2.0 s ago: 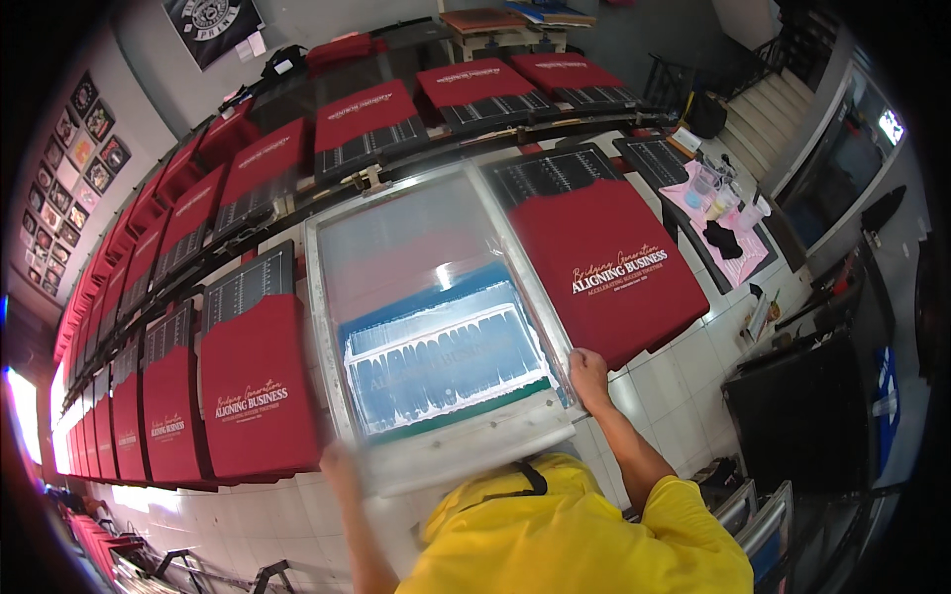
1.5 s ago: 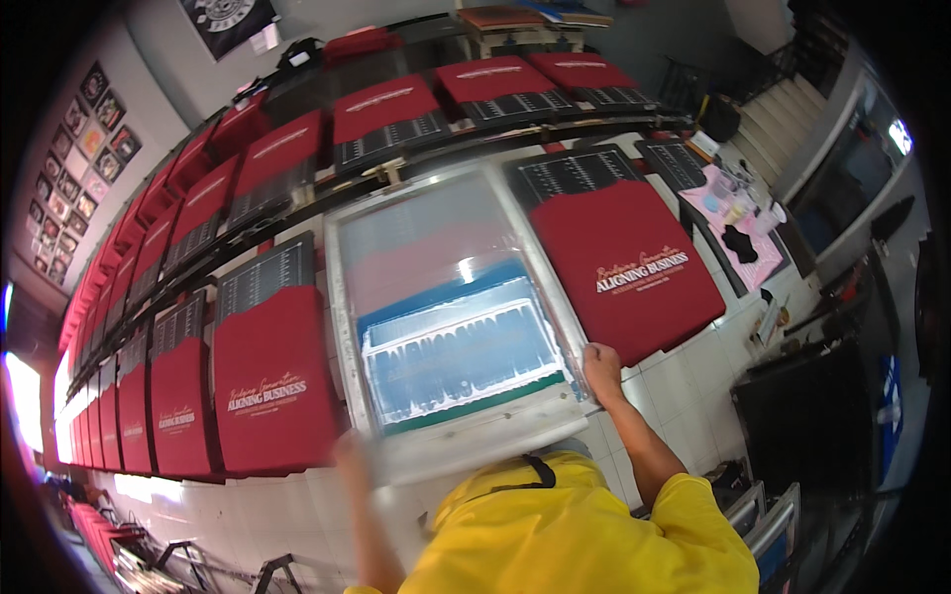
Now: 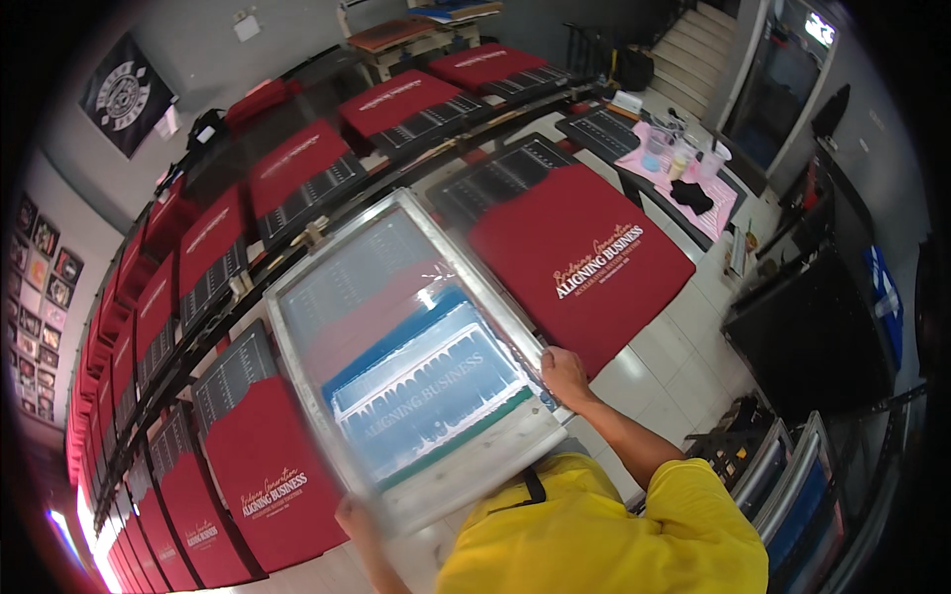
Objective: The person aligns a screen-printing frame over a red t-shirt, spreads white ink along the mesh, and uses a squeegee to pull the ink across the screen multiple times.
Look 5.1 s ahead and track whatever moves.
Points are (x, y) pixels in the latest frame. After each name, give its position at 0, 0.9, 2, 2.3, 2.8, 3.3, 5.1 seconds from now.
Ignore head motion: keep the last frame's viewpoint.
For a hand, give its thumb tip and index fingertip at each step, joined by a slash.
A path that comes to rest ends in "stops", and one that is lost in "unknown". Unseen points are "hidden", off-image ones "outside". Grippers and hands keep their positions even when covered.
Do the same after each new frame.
metal-handled squeegee with green blade: (470, 463) (465, 470) (460, 445) (442, 424) (408, 371) (411, 369) (459, 445)
left hand: (352, 497)/(359, 499) (339, 500)/(352, 507) (482, 476)/(505, 478) (485, 476)/(504, 491) (484, 478)/(499, 497) (484, 480)/(497, 497) (424, 509)/(410, 495)
right hand: (547, 352)/(545, 358) (535, 363)/(532, 355) (491, 442)/(481, 435) (471, 422)/(462, 413) (440, 368)/(430, 357) (440, 366)/(432, 358) (488, 435)/(479, 432)

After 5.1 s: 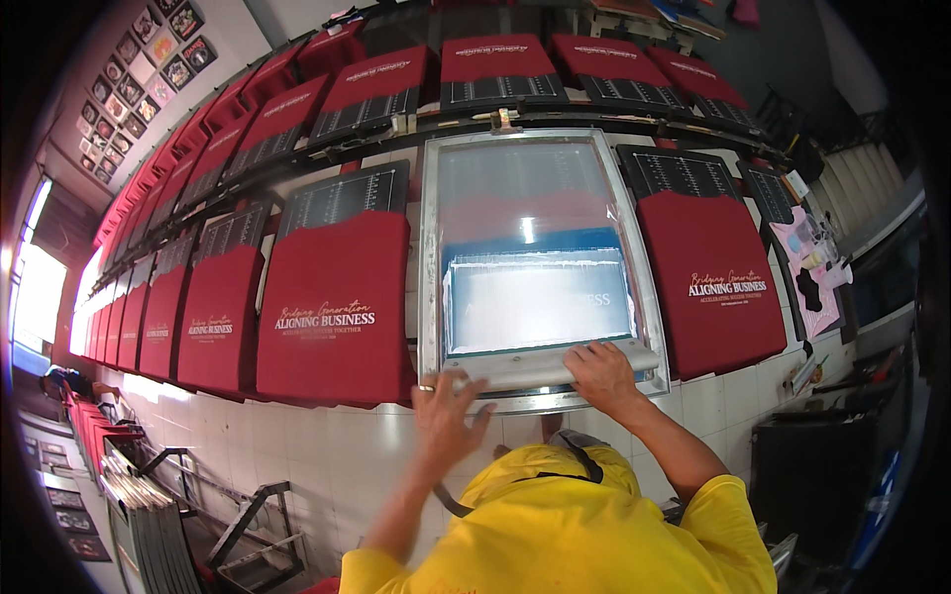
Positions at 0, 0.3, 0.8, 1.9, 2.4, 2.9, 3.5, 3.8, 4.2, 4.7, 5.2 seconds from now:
aluminium screen-printing frame: (530, 258) (530, 258) (530, 258) (530, 258) (530, 258) (530, 258) (530, 258) (530, 258) (527, 259) (527, 263) (434, 265)
metal-handled squeegee with green blade: (547, 367) (536, 371) (540, 375) (541, 388) (533, 290) (542, 298) (541, 387) (543, 390) (542, 396) (545, 395) (452, 416)
left hand: (489, 408)/(485, 387) (452, 395)/(460, 370) (448, 389)/(460, 370) (448, 399)/(460, 379) (442, 300)/(454, 286) (439, 312)/(452, 296) (457, 413)/(467, 387) (458, 404)/(446, 375) (413, 366)/(411, 365) (416, 366)/(416, 364) (327, 377)/(332, 374)
right hand: (578, 371)/(574, 363) (613, 363)/(605, 352) (624, 369)/(619, 356) (627, 379)/(620, 361) (615, 288)/(613, 280) (641, 298)/(636, 293) (608, 410)/(617, 375) (634, 374)/(646, 349) (660, 330)/(658, 327) (664, 332)/(661, 339) (595, 348)/(594, 361)

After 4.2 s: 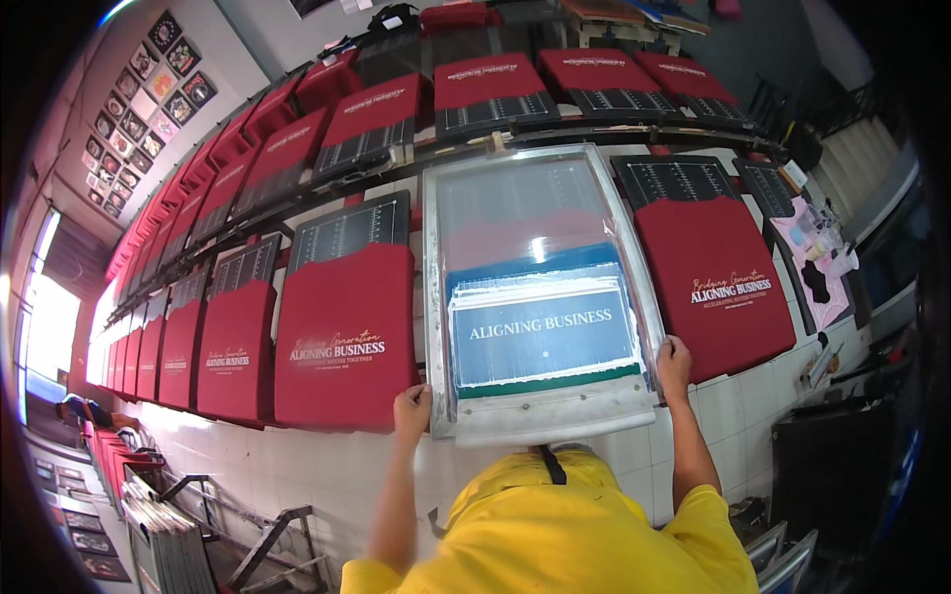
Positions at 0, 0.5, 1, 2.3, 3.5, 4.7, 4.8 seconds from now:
aluminium screen-printing frame: (532, 279) (532, 283) (442, 291) (346, 307) (355, 304) (341, 312) (341, 312)
metal-handled squeegee with green blade: (553, 413) (556, 411) (465, 436) (358, 423) (347, 436) (336, 424) (343, 425)
left hand: (426, 389)/(425, 388) (429, 389)/(429, 387) (344, 402)/(349, 399) (273, 393)/(281, 397) (264, 400)/(264, 412) (267, 422)/(279, 428) (291, 452)/(304, 460)
right hand: (667, 340)/(665, 337) (672, 341)/(669, 349) (602, 363)/(603, 375) (463, 374)/(467, 381) (439, 384)/(443, 385) (370, 433)/(370, 404) (368, 450)/(356, 422)

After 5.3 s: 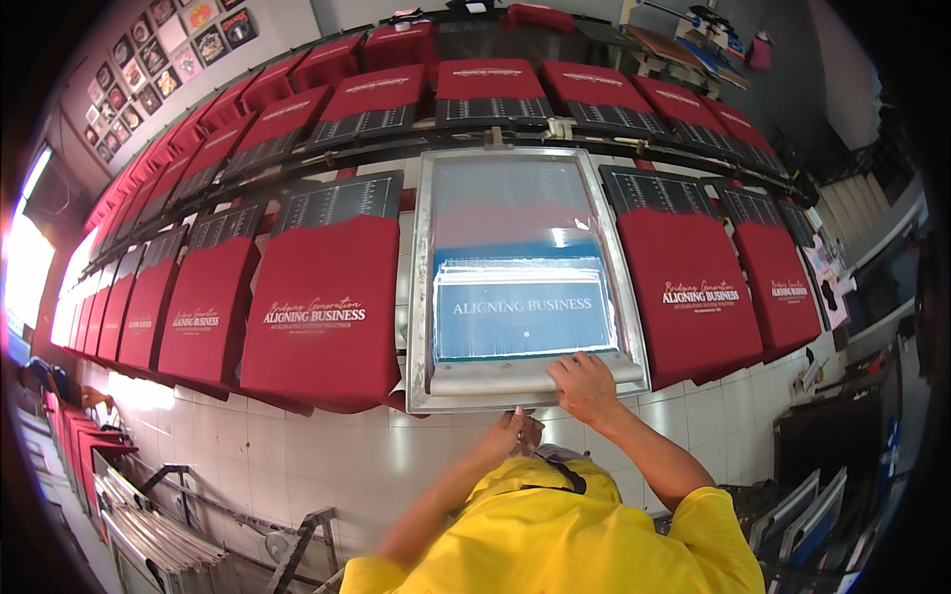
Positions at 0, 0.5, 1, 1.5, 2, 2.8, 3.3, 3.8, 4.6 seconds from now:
metal-handled squeegee with green blade: (528, 379) (533, 284) (527, 267) (531, 366) (534, 367) (530, 374) (528, 376) (527, 370) (530, 378)
left hand: (521, 409)/(532, 415) (522, 410)/(526, 439) (524, 414)/(529, 439) (525, 412)/(526, 440) (523, 413)/(523, 422) (515, 422)/(519, 422) (446, 388)/(458, 367) (444, 372)/(455, 354) (442, 382)/(454, 365)
right hand: (562, 386)/(558, 376) (557, 296)/(558, 282) (552, 280)/(553, 268) (559, 375)/(559, 362) (566, 376)/(564, 359) (562, 376)/(560, 371) (608, 374)/(600, 357) (606, 363)/(601, 351) (612, 370)/(607, 361)

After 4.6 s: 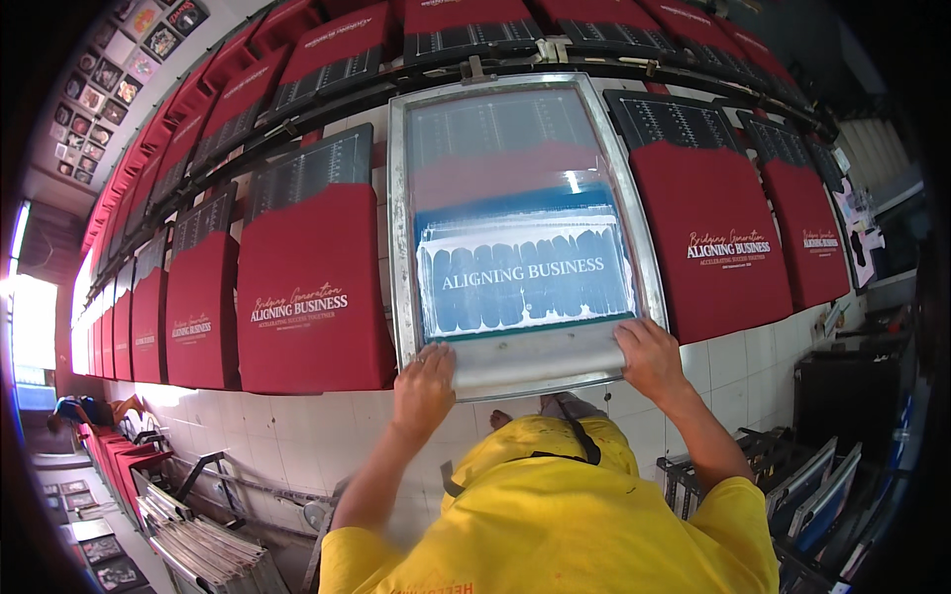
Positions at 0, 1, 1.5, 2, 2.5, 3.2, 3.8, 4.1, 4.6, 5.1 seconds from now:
aluminium screen-printing frame: (514, 220) (514, 220) (514, 220) (514, 220) (516, 223) (492, 220) (329, 266) (311, 271) (305, 265) (305, 263)
metal-handled squeegee with green blade: (535, 359) (516, 216) (535, 354) (538, 368) (536, 367) (521, 377) (366, 399) (343, 393) (337, 382) (337, 385)
left hand: (437, 370)/(449, 351) (410, 238)/(420, 226) (440, 366)/(449, 350) (456, 400)/(456, 368) (399, 342)/(398, 337) (372, 344)/(376, 339) (262, 366)/(266, 364) (250, 362)/(254, 360) (244, 354)/(252, 356) (245, 355)/(251, 360)
right hand: (628, 345)/(623, 336) (620, 212)/(617, 209) (625, 346)/(624, 338) (602, 383)/(617, 350) (663, 299)/(660, 294) (662, 310)/(658, 323) (498, 346)/(499, 356) (458, 343)/(462, 350) (451, 332)/(456, 339) (446, 333)/(451, 340)

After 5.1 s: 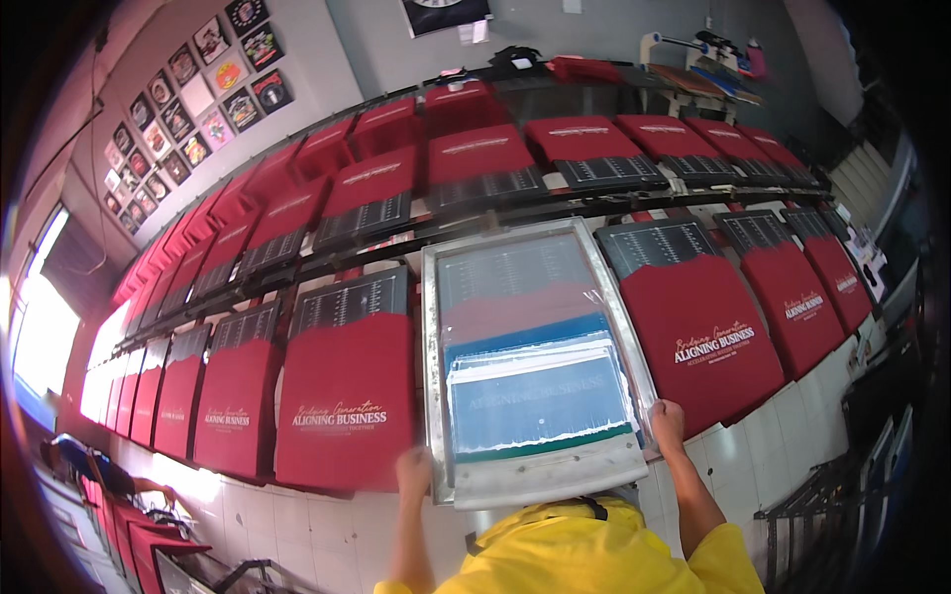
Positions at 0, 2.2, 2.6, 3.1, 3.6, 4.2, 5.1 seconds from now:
metal-handled squeegee with green blade: (550, 472) (550, 463) (541, 392) (535, 358) (547, 444) (548, 446) (545, 458)
left hand: (425, 450)/(428, 457) (541, 487)/(560, 495) (549, 490)/(553, 514) (550, 495)/(550, 514) (548, 491)/(548, 515) (547, 490)/(549, 506) (472, 474)/(477, 455)
right hand: (658, 401)/(654, 410) (580, 471)/(571, 458) (568, 398)/(560, 384) (557, 363)/(556, 353) (578, 450)/(569, 435) (580, 451)/(572, 442) (620, 448)/(608, 428)

